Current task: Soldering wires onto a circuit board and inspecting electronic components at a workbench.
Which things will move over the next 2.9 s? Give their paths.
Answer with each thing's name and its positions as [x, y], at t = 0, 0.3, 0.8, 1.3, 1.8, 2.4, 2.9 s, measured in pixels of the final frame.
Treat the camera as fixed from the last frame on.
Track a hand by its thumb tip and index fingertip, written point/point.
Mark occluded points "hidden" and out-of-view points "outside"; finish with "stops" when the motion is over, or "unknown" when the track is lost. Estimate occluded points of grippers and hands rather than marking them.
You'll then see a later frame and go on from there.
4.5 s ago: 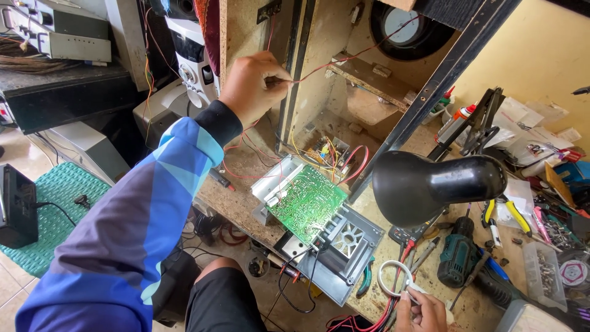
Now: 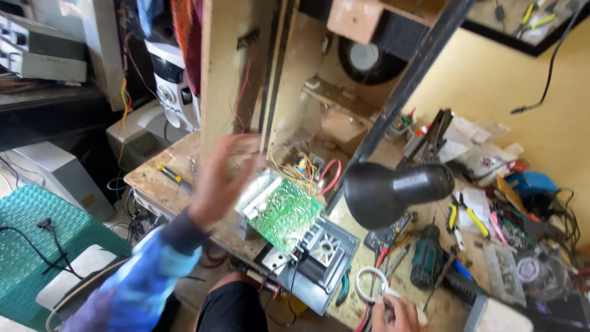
white magnifying glass: [381, 289] [386, 290] [395, 294] stops
teal and black cordless drill: [426, 258] [426, 258] [426, 258] [433, 248] [448, 244] [453, 256] [453, 256]
black digital multimeter: [388, 234] [388, 234] [388, 234] [388, 234] [388, 234] [391, 230] [416, 236]
left hand: [258, 159]/[255, 137] [153, 276]/[124, 275] [191, 287]/[178, 284] [195, 294]/[184, 287] [196, 295]/[186, 291] stops
right hand: [382, 298]/[383, 296] [380, 299]/[384, 293] [422, 264]/[427, 259] [404, 271]/[416, 246] [419, 253]/[429, 242] [376, 219]/[415, 207] [404, 242]/[428, 226]

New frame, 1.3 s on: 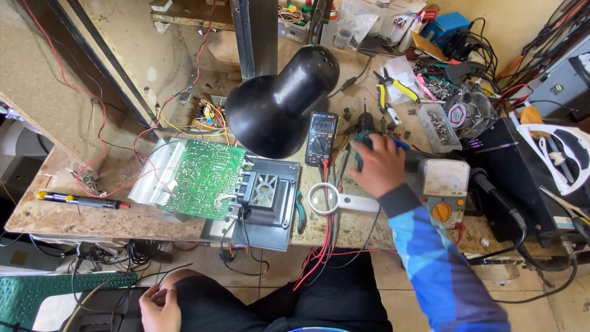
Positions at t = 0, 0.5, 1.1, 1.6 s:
teal and black cordless drill: [366, 136] [380, 124] [376, 138] [376, 138]
black digital multimeter: [321, 138] [321, 138] [322, 137] [343, 133]
right hand: [349, 169]/[353, 141] [360, 145]/[366, 130] [303, 134]/[338, 103] [335, 145]/[351, 118]

